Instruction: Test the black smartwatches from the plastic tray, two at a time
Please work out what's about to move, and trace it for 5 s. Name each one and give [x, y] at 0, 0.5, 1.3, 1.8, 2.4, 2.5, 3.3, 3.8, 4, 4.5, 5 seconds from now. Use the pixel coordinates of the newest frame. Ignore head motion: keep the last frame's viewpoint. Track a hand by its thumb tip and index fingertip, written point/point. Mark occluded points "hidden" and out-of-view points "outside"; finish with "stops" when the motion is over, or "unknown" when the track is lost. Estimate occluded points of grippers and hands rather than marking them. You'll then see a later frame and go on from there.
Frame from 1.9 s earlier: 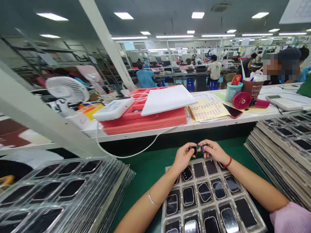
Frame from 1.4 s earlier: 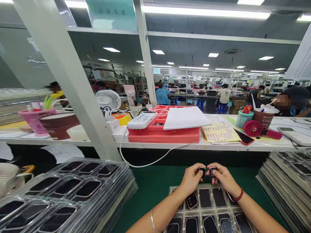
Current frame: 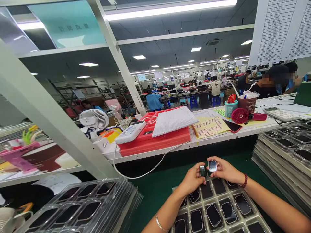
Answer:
black smartwatch: [203, 171] [206, 186] [206, 186] [206, 186] [206, 186] [206, 186] [206, 186] [206, 186] [206, 186] [208, 191] [204, 163]
black smartwatch: [212, 166] [218, 183] [218, 183] [218, 183] [218, 183] [218, 183] [218, 183] [218, 183] [218, 183] [218, 188] [214, 163]
left hand: [205, 181]/[207, 166] [206, 179]/[206, 163] [192, 139]/[187, 136] [193, 135]/[191, 139] [194, 158]/[194, 156] [194, 156]/[193, 154] [206, 188]/[207, 176] [209, 193]/[207, 183] [209, 196]/[208, 182] [211, 199]/[210, 184] [208, 171]/[208, 162]
right hand: [214, 176]/[207, 162] [218, 189]/[207, 162] [211, 136]/[209, 129] [201, 136]/[199, 132] [218, 156]/[210, 142] [216, 154]/[210, 145] [225, 182]/[218, 170] [221, 191]/[218, 181] [222, 191]/[217, 181] [226, 189]/[217, 181] [221, 163]/[212, 160]

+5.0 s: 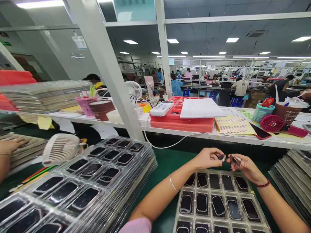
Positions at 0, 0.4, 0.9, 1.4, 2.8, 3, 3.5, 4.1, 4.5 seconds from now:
black smartwatch: [222, 157] [216, 149] [216, 153] [215, 153] [217, 155] stops
black smartwatch: [236, 161] [228, 149] [231, 153] [231, 154] [237, 154] stops
left hand: [223, 166]/[224, 158] [218, 151]/[216, 151] [218, 160]/[216, 151] [216, 159]/[215, 152] [220, 161]/[218, 154] [221, 163]/[219, 156] [216, 167]/[220, 155] stops
right hand: [237, 164]/[228, 158] [229, 152]/[225, 150] [223, 161]/[220, 151] [224, 162]/[220, 152] [228, 163]/[222, 153] [229, 165]/[223, 152] [230, 167]/[223, 151] stops

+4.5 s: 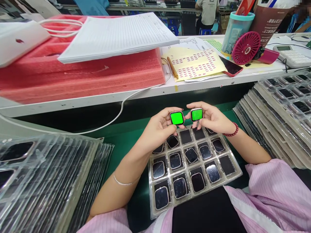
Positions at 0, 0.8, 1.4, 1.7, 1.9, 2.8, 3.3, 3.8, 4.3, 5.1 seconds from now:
black smartwatch: [176, 118] [178, 118] [174, 119] [177, 119] [178, 118] [176, 115] [181, 124] [186, 137] stops
black smartwatch: [197, 115] [193, 119] [197, 111] [191, 119] [191, 118] [194, 110] [196, 118] [197, 126] [198, 133] [198, 133]
black smartwatch: [158, 169] [158, 169] [158, 169] [158, 169] [158, 169] [158, 169] [158, 169] [158, 169] [158, 169] [188, 129]
black smartwatch: [211, 131] [211, 131] [211, 131] [211, 131] [211, 131] [211, 131] [211, 131] [210, 130] [210, 129] [204, 122]
left hand: [180, 127]/[182, 111] [183, 124]/[183, 110] [178, 125]/[179, 111] [180, 125]/[181, 112] [181, 123]/[181, 112] [181, 120]/[180, 109] [186, 125]/[186, 123] [178, 124]/[178, 119] [161, 159]/[163, 160] [193, 136]/[199, 130]
right hand: [197, 123]/[187, 107] [191, 120]/[190, 119] [200, 112]/[191, 107] [193, 119]/[185, 115] [193, 119]/[186, 115] [193, 117]/[188, 105] [194, 122]/[191, 122] [196, 137]/[191, 138] [214, 125]/[215, 126] [205, 125]/[202, 125]

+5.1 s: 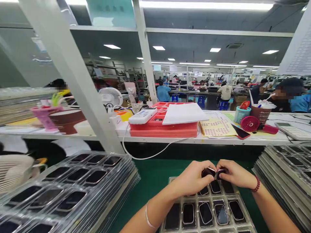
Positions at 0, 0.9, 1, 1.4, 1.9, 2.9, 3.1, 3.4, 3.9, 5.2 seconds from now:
black smartwatch: [208, 173] [201, 160] [201, 159] [202, 161] [200, 164] [200, 159] [200, 160] [200, 162] [202, 163] [204, 162]
black smartwatch: [221, 173] [218, 159] [216, 158] [219, 160] [223, 160] [220, 161] [219, 161] [218, 163] stops
left hand: [212, 179]/[217, 176] [205, 163]/[206, 154] [203, 159]/[205, 151] [205, 159]/[204, 151] [206, 159]/[205, 161] [204, 160]/[205, 154] [205, 165]/[206, 155] [205, 164]/[207, 159] [206, 165]/[208, 160] [204, 165]/[208, 156]
right hand: [223, 176]/[219, 175] [216, 162]/[211, 154] [218, 161]/[211, 151] [221, 163]/[213, 155] [220, 154]/[214, 155] [218, 161]/[212, 156] [217, 165]/[212, 156] [216, 164]/[212, 160] [215, 164]/[211, 161] [216, 167]/[213, 161]

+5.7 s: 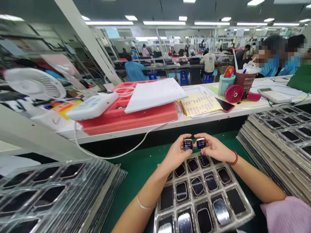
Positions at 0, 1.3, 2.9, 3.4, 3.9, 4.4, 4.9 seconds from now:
left hand: [193, 151]/[192, 137] [190, 150]/[192, 135] [190, 146]/[196, 142] [192, 146]/[191, 138] stops

